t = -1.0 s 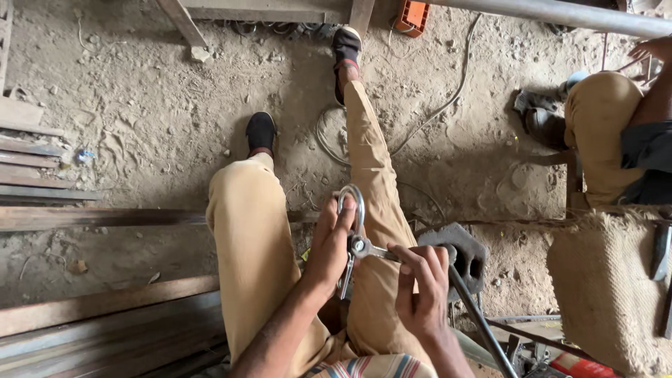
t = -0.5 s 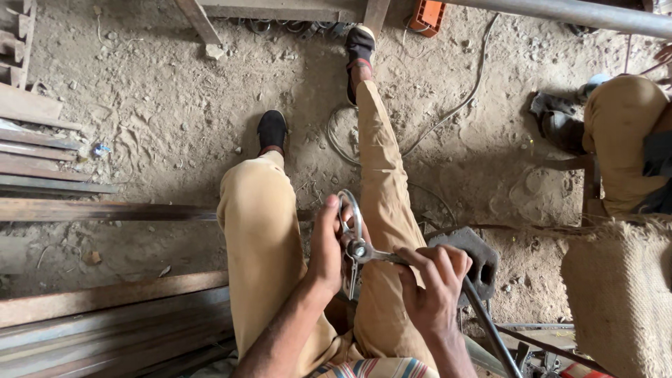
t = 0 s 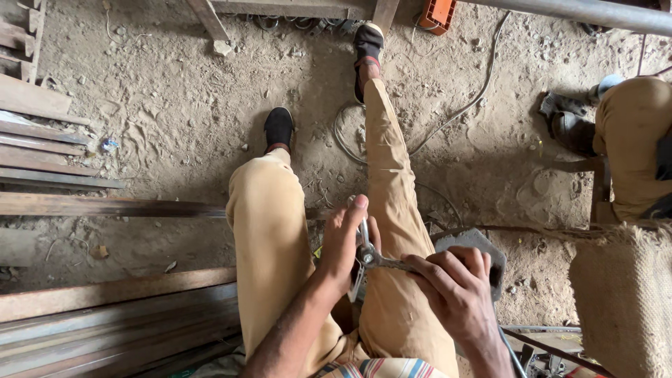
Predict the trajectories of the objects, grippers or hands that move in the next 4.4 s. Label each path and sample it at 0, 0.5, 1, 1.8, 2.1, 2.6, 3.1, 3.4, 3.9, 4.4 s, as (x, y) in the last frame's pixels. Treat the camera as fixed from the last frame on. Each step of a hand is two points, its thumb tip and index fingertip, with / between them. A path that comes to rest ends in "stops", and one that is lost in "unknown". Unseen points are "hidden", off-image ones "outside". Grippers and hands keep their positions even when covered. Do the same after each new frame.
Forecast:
steel ring handle with bolt and flat strips: (364, 249) (343, 238) (346, 236) (353, 236) (350, 233) (377, 257) (364, 242) (364, 246) (377, 249) (386, 247)
small open-ended steel wrench: (399, 265) (385, 265) (376, 276) (380, 269) (375, 269) (405, 269) (385, 261) (383, 273) (386, 288) (397, 282)
left hand: (358, 197)/(366, 234) (319, 188)/(348, 206) (312, 189)/(330, 211) (314, 187)/(330, 205) (312, 186)/(328, 208) (381, 199)/(381, 225) (354, 185)/(352, 214) (340, 182)/(345, 219) (354, 209)/(364, 229) (363, 204)/(375, 235)
right hand: (411, 278)/(410, 256) (397, 272)/(389, 257) (386, 281)/(374, 260) (378, 283)/(381, 258) (374, 279)/(377, 255) (418, 286)/(407, 277) (391, 270)/(382, 249) (386, 282)/(396, 243) (392, 299)/(402, 275) (400, 297)/(392, 307)

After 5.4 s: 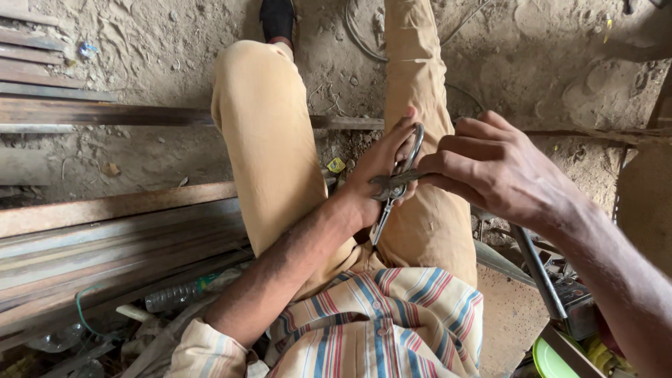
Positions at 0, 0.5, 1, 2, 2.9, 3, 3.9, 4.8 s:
steel ring handle with bolt and flat strips: (397, 186) (387, 180) (387, 179) (386, 154) (437, 173) (420, 140) (382, 141) (370, 141)
small open-ended steel wrench: (412, 175) (420, 172) (416, 174) (414, 184) (409, 208) (401, 196) (452, 153) (402, 146)
left hand: (410, 112)/(397, 157) (394, 113)/(395, 152) (389, 122)/(399, 142) (344, 100)/(373, 121) (429, 167)/(420, 158) (411, 126)/(409, 126) (383, 89)/(398, 117) (356, 90)/(372, 115)
right hand: (434, 187)/(428, 164) (452, 178)/(443, 159) (437, 183)/(433, 167) (420, 190)/(429, 192) (411, 211)/(409, 234) (410, 209)/(407, 223) (458, 170)/(466, 150) (420, 157)/(418, 142)

